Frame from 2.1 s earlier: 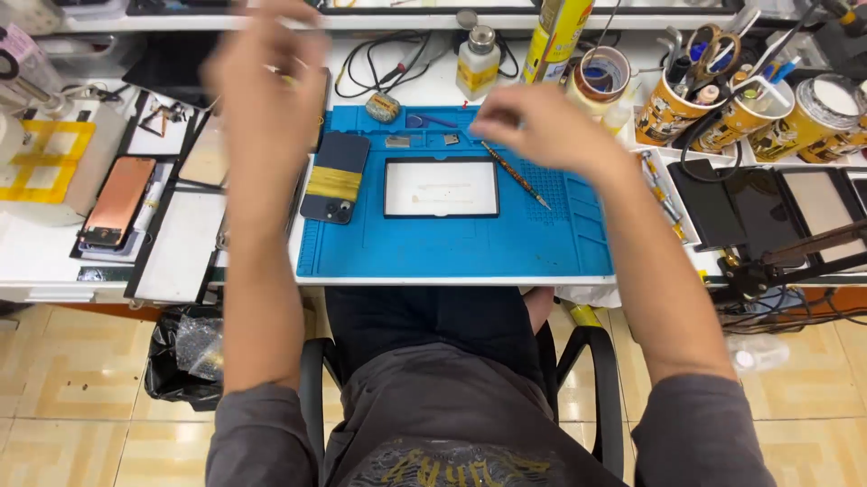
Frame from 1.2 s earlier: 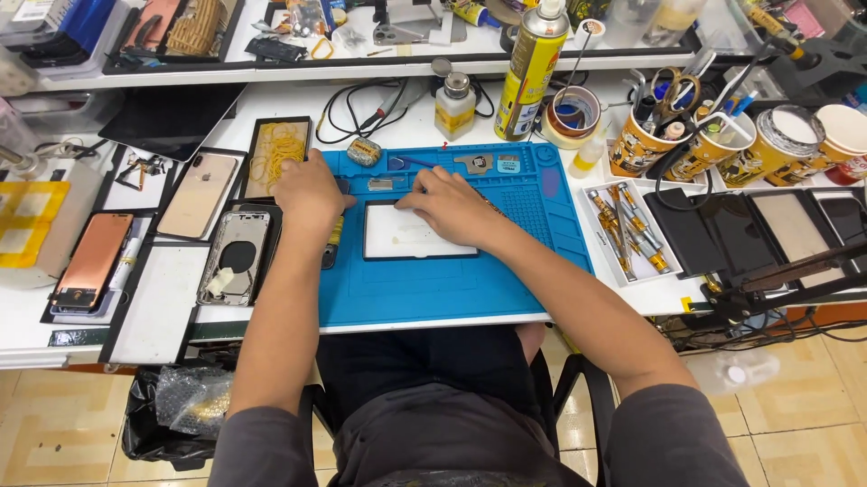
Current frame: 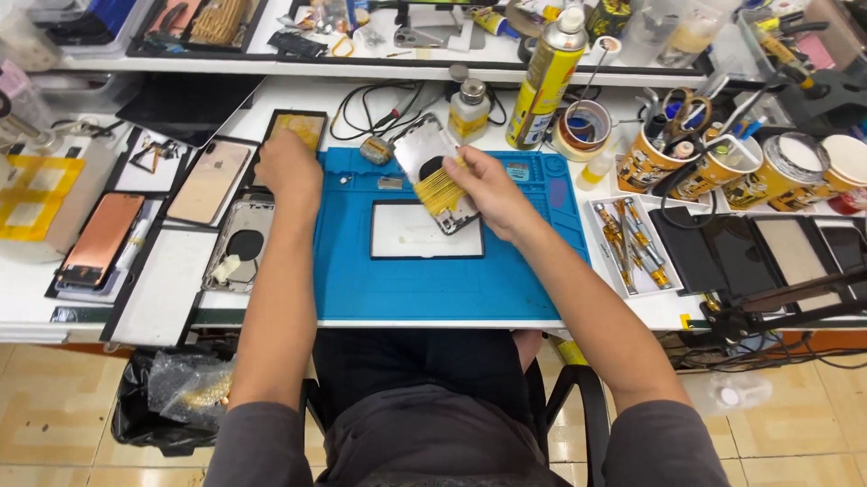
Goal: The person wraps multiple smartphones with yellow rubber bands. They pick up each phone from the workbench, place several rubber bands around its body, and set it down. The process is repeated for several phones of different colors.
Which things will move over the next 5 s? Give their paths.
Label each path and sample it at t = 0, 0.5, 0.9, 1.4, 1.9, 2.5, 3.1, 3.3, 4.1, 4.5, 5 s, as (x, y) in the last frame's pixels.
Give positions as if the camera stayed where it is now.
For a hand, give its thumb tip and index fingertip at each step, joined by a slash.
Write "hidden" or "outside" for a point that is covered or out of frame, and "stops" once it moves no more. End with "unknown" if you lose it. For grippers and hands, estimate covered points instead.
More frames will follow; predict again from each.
dark blue phone housing wrapped in yellow bands: (436, 176) (464, 191) (460, 202) (465, 204) (467, 204) (459, 206) (459, 211) (459, 202) (476, 161) (490, 144) (478, 218)
yellow rubber band: hidden hidden (425, 146) (435, 157) (418, 148) (422, 152) (433, 165) (437, 161) (441, 168) (450, 158) (462, 217)
left hand: (304, 157)/(293, 150) (338, 113)/(339, 92) (424, 145)/(426, 125) (427, 143)/(426, 127) (417, 133)/(406, 114) (395, 118)/(386, 110) (433, 155)/(427, 132) (417, 138)/(410, 117) (438, 162)/(431, 125) (432, 138)/(425, 183) (454, 165)/(464, 182)
right hand: (444, 157)/(435, 166) (447, 168)/(437, 168) (442, 176)/(432, 146) (441, 179)/(430, 172) (443, 174)/(432, 139) (441, 179)/(431, 178) (437, 185)/(424, 175) (440, 178)/(427, 170) (471, 150)/(467, 132) (496, 125)/(494, 127) (460, 200)/(453, 200)

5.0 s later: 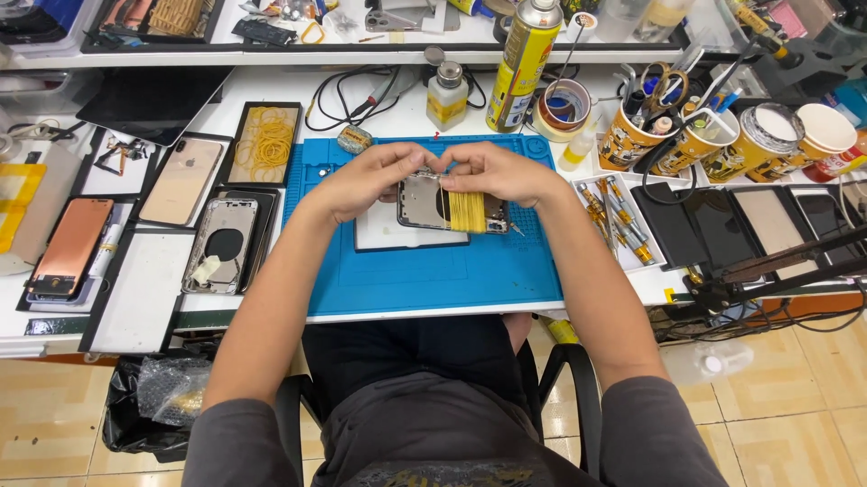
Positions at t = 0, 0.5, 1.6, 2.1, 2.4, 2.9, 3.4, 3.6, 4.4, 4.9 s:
dark blue phone housing wrapped in yellow bands: (451, 204) (458, 143) (447, 164) (441, 169) (441, 174) (443, 165) (442, 169) (442, 161) (442, 145) (439, 160)
yellow rubber band: (442, 203) (455, 136) (448, 164) (443, 171) (443, 175) hidden hidden hidden hidden hidden
left hand: (430, 149)/(442, 166) (434, 151)/(429, 98) (424, 194)/(416, 111) (429, 207)/(410, 117) (423, 208)/(410, 128) (286, 105)/(276, 107) (256, 165)/(254, 150) (267, 155)/(249, 144) (250, 129)/(246, 133) (252, 121)/(252, 113)
right hand: (439, 185)/(432, 186) (469, 116)/(466, 108) (447, 148)/(454, 138) (445, 151)/(448, 145) (441, 157)/(441, 149) (445, 143)/(446, 149) (444, 146)/(438, 138) (430, 151)/(438, 127) (448, 130)/(438, 121) (444, 138)/(437, 135)

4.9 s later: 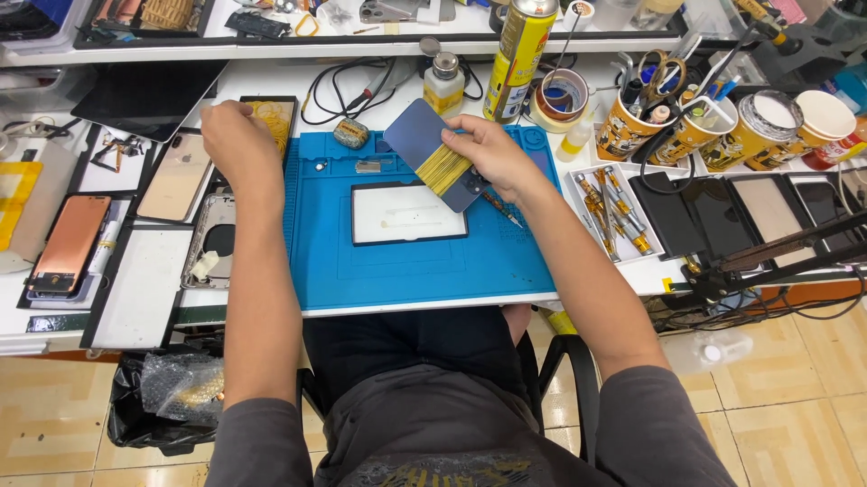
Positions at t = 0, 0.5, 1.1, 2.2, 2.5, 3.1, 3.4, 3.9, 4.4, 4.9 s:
dark blue phone housing wrapped in yellow bands: (435, 156) (432, 194) (467, 122) (445, 154) (443, 149) (446, 153) (447, 178) (439, 176) (440, 173) (439, 168)
yellow rubber band: (257, 114) (417, 139) (446, 132) (431, 133) (431, 135) (435, 143) (437, 176) (431, 172) (432, 170) (435, 164)
left hand: (247, 120)/(247, 111) (397, 119)/(421, 115) (427, 149)/(439, 141) (421, 154)/(414, 101) (414, 158)/(410, 92) (419, 171)/(414, 105) (433, 214)/(430, 121) (419, 203)/(426, 125) stops
right hand: (439, 133)/(433, 131) (420, 166)/(402, 149) (477, 99)/(464, 104) (450, 121)/(442, 113) (452, 119)/(458, 128) (450, 126)/(450, 127) (442, 149)/(445, 152) (439, 141)/(433, 140) (443, 137)/(443, 140) (456, 110)/(447, 124)

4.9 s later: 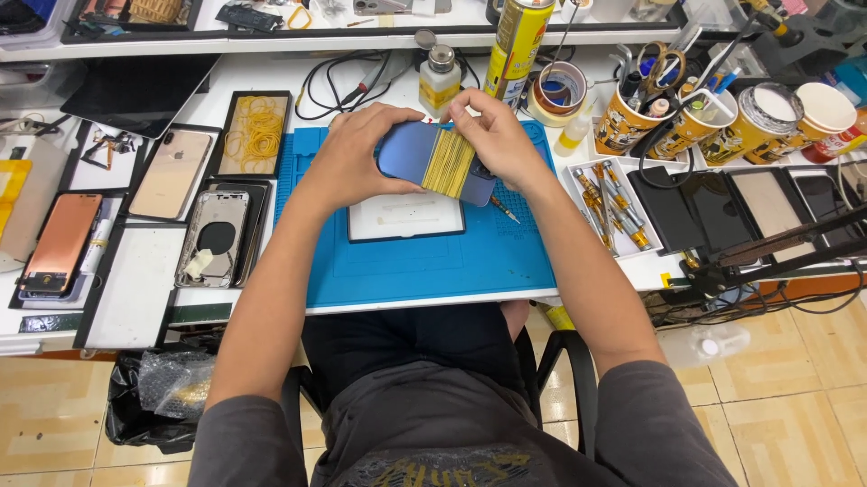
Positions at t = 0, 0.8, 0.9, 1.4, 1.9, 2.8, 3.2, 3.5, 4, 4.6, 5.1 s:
dark blue phone housing wrapped in yellow bands: (436, 162) (436, 170) (436, 160) (448, 127) (446, 128) (432, 145) (430, 149) (427, 155) (425, 156) (428, 170) (431, 188)
yellow rubber band: hidden hidden hidden hidden hidden hidden hidden (255, 123) (260, 123) (296, 100) (404, 137)
left hand: (421, 196)/(419, 117) (419, 200)/(421, 118) (419, 188)/(418, 107) (422, 135)/(422, 129) (378, 116)/(377, 112) (249, 159)/(242, 145) (247, 141)/(240, 134) (243, 126)/(237, 121) (247, 124)/(245, 117) (303, 86)/(305, 71) (402, 128)/(401, 100)
right hand: (453, 103)/(444, 118) (431, 134)/(429, 132) (434, 130)/(431, 133) (463, 93)/(455, 108) (457, 95)/(450, 109) (438, 117)/(434, 125) (438, 121)/(434, 127) (431, 128)/(426, 131) (429, 130)/(424, 134) (425, 141)/(414, 122) (418, 158)/(401, 145)

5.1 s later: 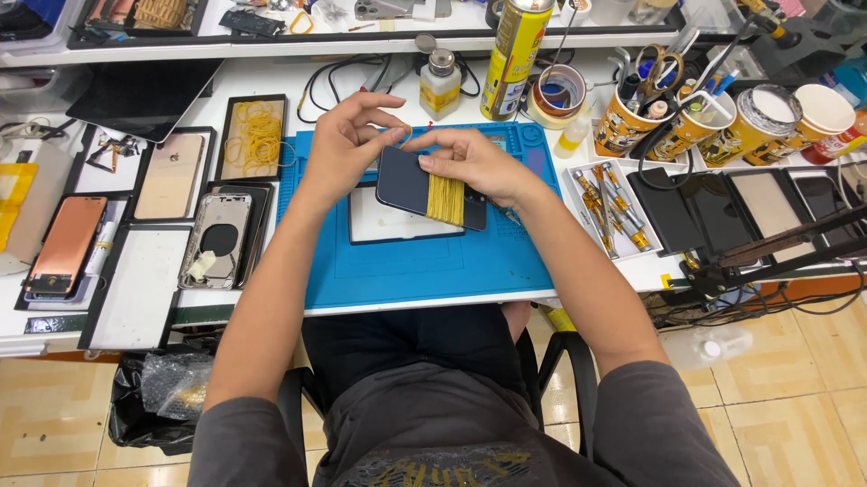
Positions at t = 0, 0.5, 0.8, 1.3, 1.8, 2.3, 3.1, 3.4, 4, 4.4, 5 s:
dark blue phone housing wrapped in yellow bands: (432, 189) (432, 188) (433, 185) (441, 184) (463, 124) (446, 198) (444, 141) (440, 150) (443, 157) (442, 129) (442, 125)
yellow rubber band: (405, 139) (411, 141) (405, 137) (408, 135) (449, 111) (428, 194) (433, 132) (431, 144) (433, 153) (433, 118) (434, 116)
left hand: (403, 130)/(402, 102) (411, 141)/(408, 105) (387, 119)/(383, 92) (388, 119)/(374, 94) (404, 128)/(412, 140) (421, 147)/(425, 161) (417, 157)/(407, 87) (412, 168)/(409, 97) (413, 182)/(413, 105) (404, 125)/(386, 110) (407, 132)/(411, 123)
right hand: (419, 160)/(402, 147) (420, 160)/(406, 151) (424, 159)/(411, 156) (427, 158)/(417, 161) (468, 98)/(457, 102) (429, 163)/(423, 162) (452, 110)/(455, 118) (442, 122)/(446, 125) (442, 133)/(447, 131) (455, 103)/(465, 95) (462, 94)/(470, 95)

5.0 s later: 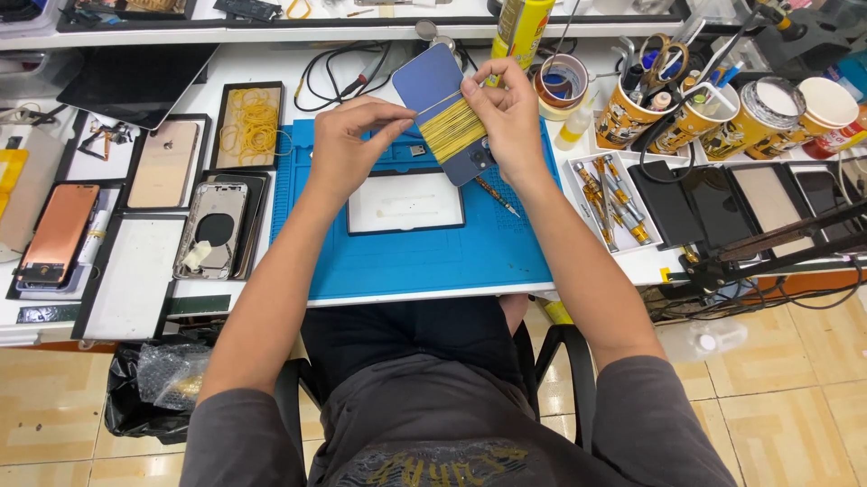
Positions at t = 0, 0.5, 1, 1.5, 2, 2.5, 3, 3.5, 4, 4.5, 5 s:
dark blue phone housing wrapped in yellow bands: (444, 115) (446, 117) (446, 114) (440, 124) (443, 126) (441, 133) (434, 150) (437, 143) (432, 171) stops
yellow rubber band: hidden hidden hidden hidden hidden hidden hidden (245, 109) (408, 115) (410, 113) (414, 121)
left hand: (408, 122)/(412, 113) (413, 127)/(418, 122) (413, 124)/(417, 117) (205, 239)/(241, 264) (207, 167)/(216, 176) (155, 24)/outside (255, 146)/(248, 127) (236, 115)/(237, 112) (404, 110)/(403, 101) (403, 111)/(403, 103) (399, 104)/(397, 109)
right hand: (465, 83)/(474, 84) (467, 83)/(478, 88) (465, 80)/(479, 88) (459, 88)/(471, 98) (459, 87)/(476, 103) (451, 97)/(458, 100) (442, 116)/(435, 120) (448, 112)/(440, 115) (423, 143)/(414, 103) (427, 139)/(413, 127) (431, 135)/(430, 138)

